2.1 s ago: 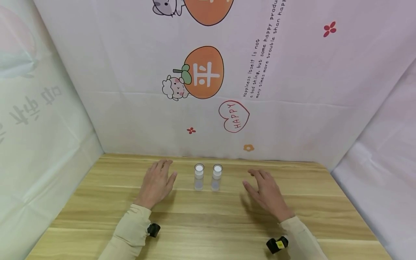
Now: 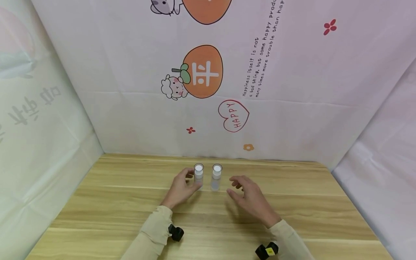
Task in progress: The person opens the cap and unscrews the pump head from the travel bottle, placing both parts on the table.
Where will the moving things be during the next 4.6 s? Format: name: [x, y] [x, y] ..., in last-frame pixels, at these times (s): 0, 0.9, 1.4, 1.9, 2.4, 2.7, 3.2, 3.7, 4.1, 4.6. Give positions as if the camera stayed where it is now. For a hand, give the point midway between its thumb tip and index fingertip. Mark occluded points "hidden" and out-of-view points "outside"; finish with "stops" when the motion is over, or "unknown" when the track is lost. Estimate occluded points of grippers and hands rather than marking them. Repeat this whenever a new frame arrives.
clear plastic travel bottle: [198, 183] [198, 182] [197, 181] [196, 180] [196, 182] [198, 184] [203, 187] [206, 191] stops
clear plastic cap: [199, 168] [198, 168] [201, 167] [206, 169] [210, 174] [214, 179] [220, 186] [224, 189] stops
white pump head: [199, 173] [198, 172] [200, 171] [203, 172] [206, 177] [210, 180] [215, 186] [219, 189] stops
left hand: [203, 178] [205, 177] [205, 176] [207, 177] [208, 182] [210, 184] [214, 189] [217, 192] stops
right hand: [232, 186] [228, 188] [228, 187] [227, 185] [226, 184] [226, 185] [225, 187] [223, 191] stops

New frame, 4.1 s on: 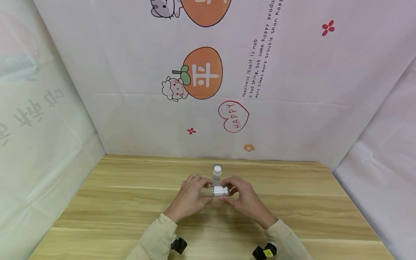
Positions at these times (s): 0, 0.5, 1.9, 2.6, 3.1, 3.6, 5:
clear plastic cap: [225, 191] [226, 189] [229, 190] [229, 187] [232, 189] [234, 187] [265, 181]
right hand: [224, 192] [226, 190] [227, 190] [227, 188] [230, 190] [231, 188] [257, 180]

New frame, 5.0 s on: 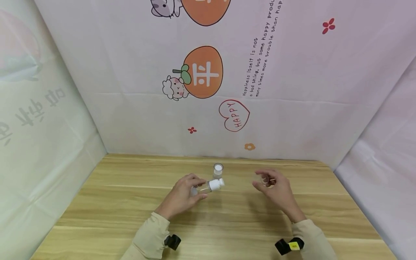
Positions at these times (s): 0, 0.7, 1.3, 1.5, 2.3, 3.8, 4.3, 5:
clear plastic cap: [266, 180] [280, 184] [283, 189] stops
right hand: [258, 178] [276, 182] [281, 188] [281, 188] [283, 188] [270, 181] [255, 182] [233, 187]

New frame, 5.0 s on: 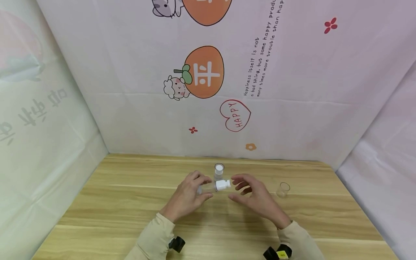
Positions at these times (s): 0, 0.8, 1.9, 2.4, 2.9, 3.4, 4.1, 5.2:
right hand: [234, 187] [227, 188] [228, 189] [228, 190] [227, 187] [227, 188] [226, 189] [226, 192]

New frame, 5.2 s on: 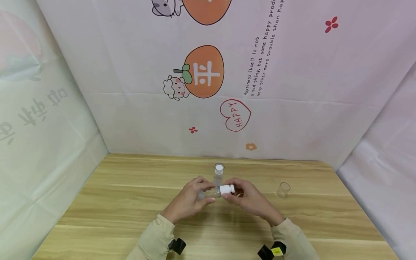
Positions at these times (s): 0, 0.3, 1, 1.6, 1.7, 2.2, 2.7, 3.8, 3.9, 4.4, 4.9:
clear plastic travel bottle: [209, 194] [209, 193] [209, 193] [209, 193] [209, 193] [209, 193] [207, 193] [202, 191] stops
white pump head: [228, 189] [227, 188] [228, 189] [227, 189] [227, 189] [228, 189] [233, 188] [238, 187] [238, 187] [236, 187] [235, 187]
left hand: [220, 194] [220, 193] [220, 194] [219, 194] [219, 194] [219, 194] [217, 194] [212, 191] stops
right hand: [226, 192] [225, 189] [226, 186] [225, 191] [225, 190] [226, 188] [230, 188] [238, 186] stops

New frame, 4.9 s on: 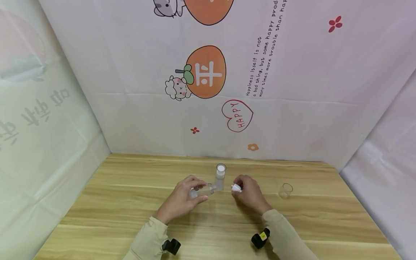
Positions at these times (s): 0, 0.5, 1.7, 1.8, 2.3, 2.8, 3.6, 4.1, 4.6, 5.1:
clear plastic travel bottle: [202, 191] [201, 192] [201, 191] [201, 191] [201, 191] [198, 189] [180, 182] [166, 177] [156, 176] [148, 178]
left hand: [211, 192] [211, 192] [211, 191] [211, 192] [211, 192] [207, 189] [189, 181] [175, 176] [164, 175] [156, 176]

